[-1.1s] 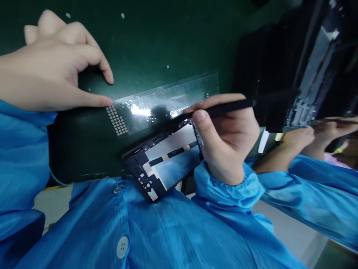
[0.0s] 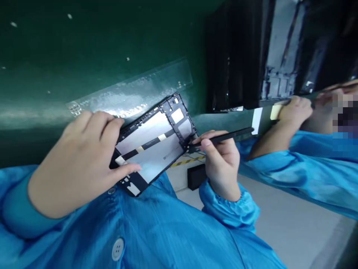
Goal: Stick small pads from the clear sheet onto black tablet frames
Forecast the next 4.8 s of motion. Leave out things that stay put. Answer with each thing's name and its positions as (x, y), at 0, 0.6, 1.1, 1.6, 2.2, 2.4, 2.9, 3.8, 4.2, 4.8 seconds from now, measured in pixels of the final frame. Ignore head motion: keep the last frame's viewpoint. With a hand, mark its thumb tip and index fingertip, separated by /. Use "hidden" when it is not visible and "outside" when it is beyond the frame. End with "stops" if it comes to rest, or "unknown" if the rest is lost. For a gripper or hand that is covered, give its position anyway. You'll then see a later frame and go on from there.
black tweezers: (223, 137) (222, 149) (223, 173) hidden hidden hidden hidden (79, 89) (81, 91) (129, 138)
black tablet frame: (152, 144) (153, 142) (172, 133) hidden hidden hidden hidden hidden hidden hidden
black tablet frame: hidden hidden outside outside outside (140, 4) (127, 150) stops
left hand: (133, 167)/(118, 122) (141, 173)/(123, 127) (114, 125)/(111, 90) outside outside outside (83, 104)/(82, 96) (79, 113)/(85, 104) (83, 112)/(82, 101) (73, 101)/(81, 101)
right hand: (203, 138)/(204, 138) (203, 147)/(203, 146) (188, 151)/(199, 129) unknown

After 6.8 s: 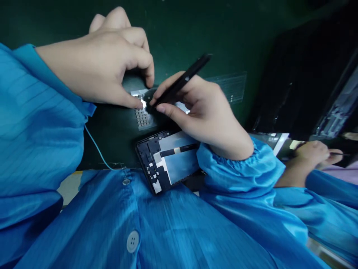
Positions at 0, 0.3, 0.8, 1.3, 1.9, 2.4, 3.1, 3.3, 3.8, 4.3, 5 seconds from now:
black tweezers: (180, 82) (177, 83) (223, 136) (220, 124) (177, 90) (261, 126) (179, 97) (178, 97) (263, 119) (272, 111) (235, 85)
left hand: (169, 102)/(146, 88) (153, 103)/(147, 86) (166, 98)/(143, 88) (168, 104)/(143, 87) (168, 96)/(146, 87) (160, 96)/(142, 81) (165, 103)/(146, 88) (164, 100)/(145, 87) (157, 104)/(139, 77) (152, 105)/(142, 73) (145, 111)/(141, 78)
right hand: (154, 110)/(156, 101) (148, 111)/(149, 102) (195, 133)/(202, 127) (173, 130)/(175, 119) (149, 115)/(151, 108) (224, 120)/(229, 118) (156, 116)/(152, 110) (154, 116)/(150, 111) (237, 116)/(238, 114) (213, 115)/(218, 108) (200, 109)/(199, 105)

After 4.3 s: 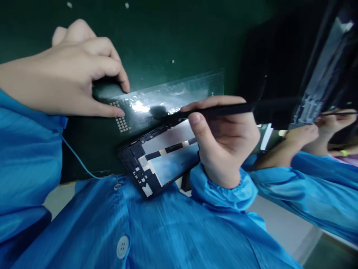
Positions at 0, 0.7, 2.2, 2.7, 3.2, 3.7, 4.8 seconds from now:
black tweezers: (232, 109) (192, 88) (287, 136) hidden hidden hidden (132, 73)
black tablet frame: (167, 152) (167, 152) (256, 97) outside outside outside hidden
black tablet frame: hidden hidden outside outside outside (194, 137) (159, 163)
left hand: (125, 113)/(119, 81) (126, 117)/(119, 85) (191, 139)/(194, 58) (78, 10)/outside (68, 1)/outside outside (115, 103)/(123, 85)
right hand: (184, 117)/(187, 109) (166, 114)/(167, 110) (246, 116)/(241, 105) outside unknown

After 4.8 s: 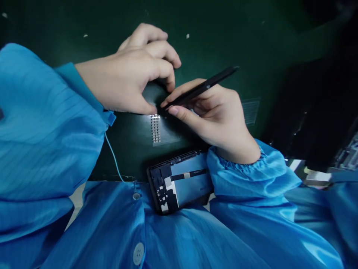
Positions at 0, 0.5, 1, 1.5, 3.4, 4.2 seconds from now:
black tweezers: (199, 89) (250, 152) (216, 188) (201, 96) (229, 98) (293, 154)
left hand: (158, 111)/(166, 95) (168, 114)/(166, 90) (175, 120)/(166, 87) (153, 112)/(168, 89) (178, 113)/(167, 87) (173, 112)/(165, 80)
right hand: (166, 114)/(166, 105) (200, 151)/(202, 144) (185, 173)/(191, 170) (165, 116)/(167, 110) (195, 123)/(194, 115) (240, 145)/(243, 140)

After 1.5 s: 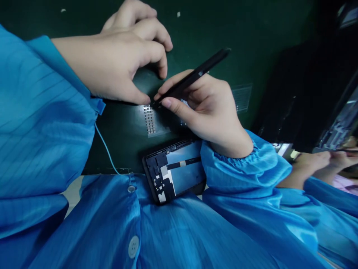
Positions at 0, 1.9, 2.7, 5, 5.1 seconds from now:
black tweezers: (191, 77) (220, 76) (282, 132) (243, 83) (269, 90)
left hand: (145, 102)/(159, 77) (169, 98)/(158, 75) (164, 97)/(156, 67) (166, 92)/(155, 71) (168, 88)/(156, 68)
right hand: (155, 101)/(158, 96) (187, 106)/(185, 99) (232, 128)/(234, 123) (208, 108)/(206, 101) (231, 106)/(227, 99)

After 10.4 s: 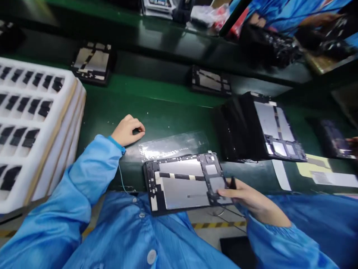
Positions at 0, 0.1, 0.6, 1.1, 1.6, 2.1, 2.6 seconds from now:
black tweezers: (233, 184) (219, 176) (159, 141) (156, 141) (184, 157) (180, 171) (158, 142)
black tablet frame: (187, 182) (183, 183) (174, 183) stops
left hand: (146, 132)/(141, 128) (147, 138)/(142, 134) (144, 149)/(145, 143) (143, 151)/(144, 142) (144, 150)/(143, 141) stops
right hand: (216, 189)/(220, 190) (208, 179)/(215, 178) (147, 149)/(145, 146) (147, 151)/(146, 149) (172, 160)/(173, 155) (168, 170)/(168, 163) (147, 152)/(147, 149)

